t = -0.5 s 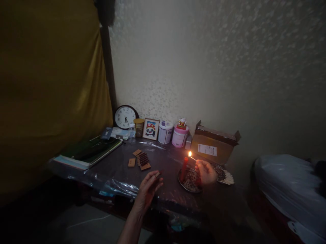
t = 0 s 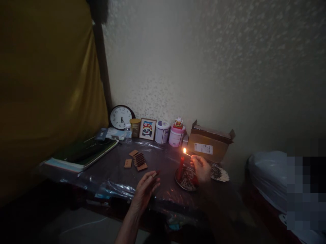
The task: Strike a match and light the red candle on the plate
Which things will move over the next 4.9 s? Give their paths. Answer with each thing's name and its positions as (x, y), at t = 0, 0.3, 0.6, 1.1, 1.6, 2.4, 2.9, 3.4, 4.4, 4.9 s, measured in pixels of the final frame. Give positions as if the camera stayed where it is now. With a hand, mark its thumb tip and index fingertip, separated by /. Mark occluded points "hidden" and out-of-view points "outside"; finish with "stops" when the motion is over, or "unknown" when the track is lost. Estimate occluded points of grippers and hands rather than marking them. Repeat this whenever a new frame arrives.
wooden matchstick: (188, 155) (187, 155) (186, 156) (186, 156) (186, 157) (186, 158) (186, 158) (186, 158) (194, 170) (195, 183)
right hand: (192, 156)/(192, 158) (192, 157)/(191, 159) (190, 157)/(190, 159) (190, 158)/(190, 159) (190, 158)/(190, 159) (190, 158)/(190, 159) (190, 159)/(190, 160) (191, 159)/(190, 160) (197, 164)/(196, 171) (201, 182)/(201, 185)

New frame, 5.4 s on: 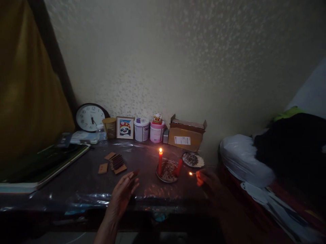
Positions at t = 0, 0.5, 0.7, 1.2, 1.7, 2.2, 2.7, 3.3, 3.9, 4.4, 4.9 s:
wooden matchstick: (194, 174) (176, 189) (185, 185) (207, 162) (204, 162) (201, 160) (200, 159) hidden hidden hidden hidden
small brown matchbox: (134, 176) (133, 176) (134, 176) (137, 175) (138, 176) (142, 179) (143, 179) (147, 181) (151, 197) (154, 200) (153, 200)
left hand: (129, 177)/(132, 173) (129, 178)/(132, 174) (129, 179)/(133, 173) (133, 178)/(136, 174) (133, 178)/(136, 175) (138, 180)/(140, 177) (139, 181)/(140, 177) (142, 184)/(145, 180) (148, 202)/(150, 194) (155, 207)/(155, 197) (152, 204)/(153, 195)
right hand: (200, 172)/(198, 176) (184, 186)/(185, 189) (190, 184)/(189, 185) (212, 163)/(211, 164) (208, 162)/(207, 163) (204, 158)/(204, 158) (202, 157)/(203, 156) (200, 164)/(196, 164) (157, 198)/(155, 196) (157, 202)/(157, 193) (155, 203)/(155, 194)

